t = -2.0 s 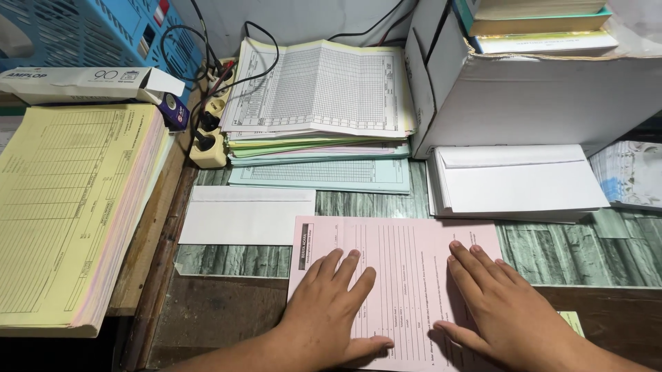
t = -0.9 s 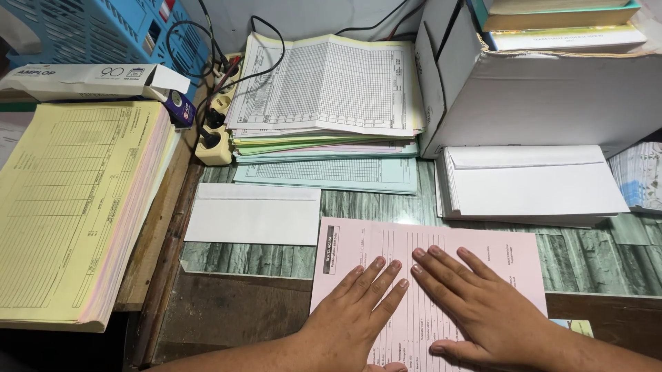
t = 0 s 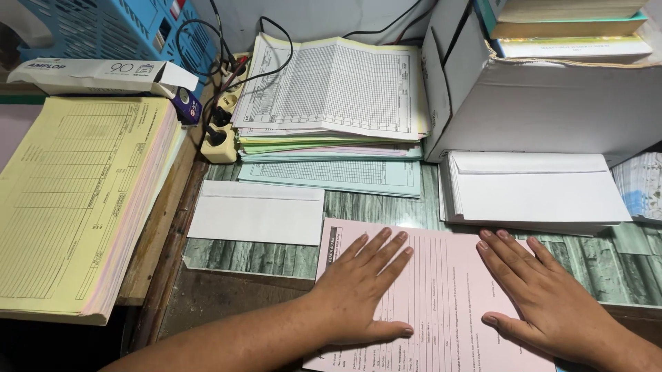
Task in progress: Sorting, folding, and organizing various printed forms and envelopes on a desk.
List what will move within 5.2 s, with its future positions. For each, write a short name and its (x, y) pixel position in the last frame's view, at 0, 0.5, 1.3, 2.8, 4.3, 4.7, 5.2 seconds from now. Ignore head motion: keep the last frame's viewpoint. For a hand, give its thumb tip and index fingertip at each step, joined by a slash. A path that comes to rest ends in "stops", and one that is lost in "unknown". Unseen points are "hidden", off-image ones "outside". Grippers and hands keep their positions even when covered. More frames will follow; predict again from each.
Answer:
pink printed form: (432, 302) (430, 300) (418, 291) (403, 273) (342, 137) (331, 84) (328, 79)
left hand: (412, 333)/(412, 249) (368, 332)/(380, 280) (383, 347)/(371, 265) (342, 353)/(375, 301) (295, 194)/(294, 171) (287, 185)/(273, 128) (284, 243)/(287, 196)
right hand: (483, 317)/(477, 244) outside/(427, 320) outside/(435, 329) (504, 338)/(486, 295) (431, 168)/(425, 172) (397, 117)/(386, 105) (354, 150)/(342, 109)

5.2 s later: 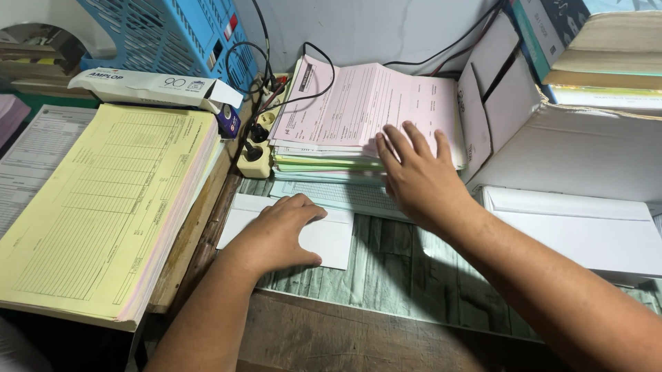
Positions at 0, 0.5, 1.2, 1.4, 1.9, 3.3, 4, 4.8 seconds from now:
white envelope: (290, 231) (311, 263) (312, 266) (339, 271) (398, 254) (424, 271) (397, 257) (428, 301)
yellow printed form: hidden hidden hidden hidden hidden (334, 211) (350, 235) (370, 265)
left hand: (314, 268)/(319, 220) (354, 272)/(349, 216) (311, 227)/(319, 221) (319, 220)/(327, 200) (361, 216)/(365, 210) (316, 191)/(307, 163) (344, 208)/(348, 228) (396, 256)/(388, 261)
right hand: (390, 181)/(380, 140) (412, 290)/(392, 253) (413, 290)/(400, 255) (414, 283)/(412, 226) (436, 247)/(428, 218) (463, 257)/(455, 235) (432, 245)/(433, 238) (437, 284)/(411, 297)

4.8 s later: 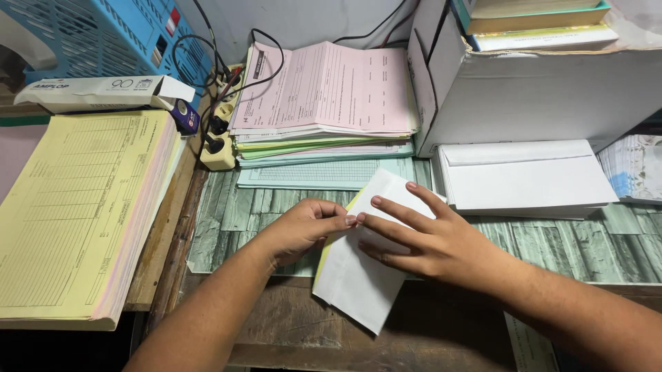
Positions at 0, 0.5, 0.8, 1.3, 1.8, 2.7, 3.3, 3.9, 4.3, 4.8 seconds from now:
white envelope: (374, 248) (529, 174) (517, 177) stops
yellow printed form: (333, 232) (344, 233) (354, 233) (367, 225) (381, 220) (384, 232) (384, 227) (388, 242) (370, 288) (354, 267)
left hand: (356, 220)/(351, 227) (339, 196)/(341, 218) (346, 214)/(345, 220) (348, 213)/(335, 168) (362, 223)/(349, 179) (367, 250)/(364, 196) (345, 224)/(336, 166) (309, 228)/(300, 220) (282, 290)/(291, 291) (250, 275)/(293, 290)
right hand: (389, 236)/(367, 251) (522, 223)/(507, 162) (513, 215)/(505, 171) (422, 235)/(409, 199) (410, 212)/(417, 173) (405, 238)/(397, 205) (439, 227)/(413, 197) (470, 282)/(431, 195) (446, 295)/(414, 292) (432, 279)/(410, 271)

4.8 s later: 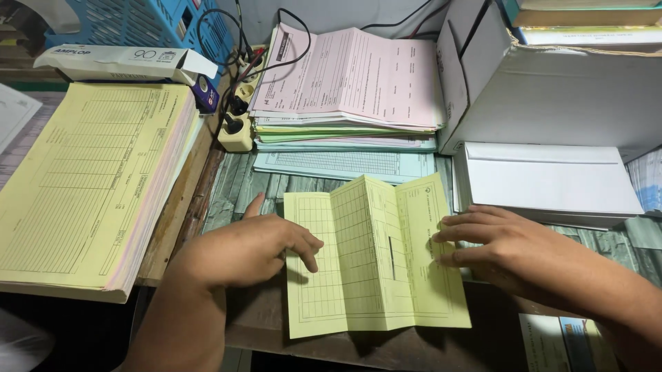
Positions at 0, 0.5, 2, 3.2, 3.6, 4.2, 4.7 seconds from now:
yellow printed form: (374, 256) (377, 259) (370, 275) (423, 280) (420, 282) (390, 265) (372, 260)
left hand: (268, 256)/(310, 275) (418, 270)/(406, 205) (342, 281)/(328, 208) (377, 271)/(358, 193) (415, 331)/(407, 244) (354, 304)/(335, 209) (346, 297)/(310, 206)
right hand: (455, 275)/(431, 265) (405, 271)/(392, 231) (405, 314)/(414, 239) (474, 316)/(487, 255) (425, 338)/(423, 260) (448, 369)/(422, 315) (418, 367)/(397, 294)

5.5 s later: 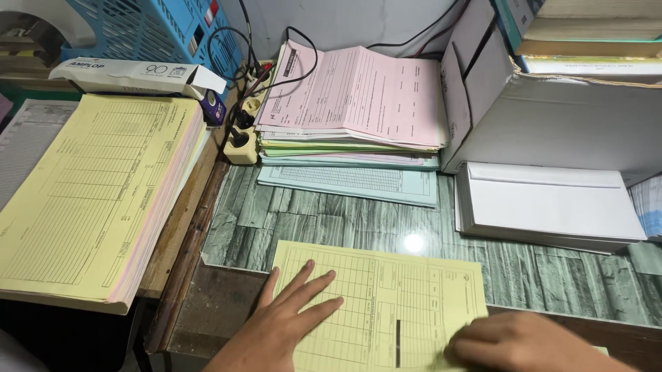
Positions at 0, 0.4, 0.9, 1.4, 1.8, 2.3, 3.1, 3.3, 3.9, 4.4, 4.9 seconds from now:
yellow printed form: (381, 315) (407, 193) (368, 75) (354, 127) (354, 135) (350, 92) (343, 87) (336, 81) (337, 81) (339, 80) (342, 77)
stack of multicolored forms: (349, 144) (349, 144) (349, 144) (349, 144) (349, 144) (349, 144) (333, 136) (333, 120) (333, 115) (335, 115) (339, 116)
left hand: outside/(344, 300) (270, 242)/(303, 218) (251, 124)/(286, 113) (284, 164)/(300, 139) (285, 168)/(299, 156) (285, 147)/(291, 124) (291, 147)/(281, 117) (288, 149)/(280, 121) (300, 159)/(296, 147) (302, 161)/(297, 146) (303, 160)/(300, 135)
right hand: outside/(447, 359) (483, 174)/(488, 156) (474, 118)/(473, 119) (435, 169)/(430, 172) (459, 162)/(444, 180) (426, 140)/(421, 131) (345, 139)/(334, 117) (344, 125)/(342, 115) (341, 115)/(342, 119) (343, 111)/(343, 117) (355, 116)/(343, 104)

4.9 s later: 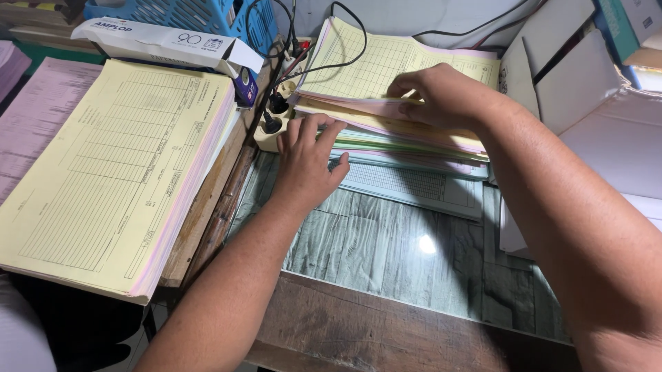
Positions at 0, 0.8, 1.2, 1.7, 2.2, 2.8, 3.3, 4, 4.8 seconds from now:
yellow printed form: (397, 66) (402, 61) (401, 62) (402, 60) (402, 56) (403, 61) (404, 60) (402, 52) (402, 55)
stack of multicolored forms: (385, 110) (383, 98) (383, 99) (384, 95) (384, 92) (383, 97) (382, 102) (384, 85) (383, 89)
left hand: (342, 156)/(343, 128) (355, 163)/(349, 123) (360, 167)/(356, 118) (357, 156)/(350, 134) (357, 157)/(352, 127) (358, 156)/(351, 135) (362, 160)/(354, 125) (360, 159)/(347, 132) (380, 169)/(365, 137)
right hand: (406, 112)/(392, 97) (401, 108)/(393, 102) (403, 107)/(391, 103) (413, 105)/(389, 92) (414, 99)/(395, 103) (393, 144)/(395, 115) (403, 127)/(396, 112) (399, 95)/(402, 88) (399, 102)/(402, 94)

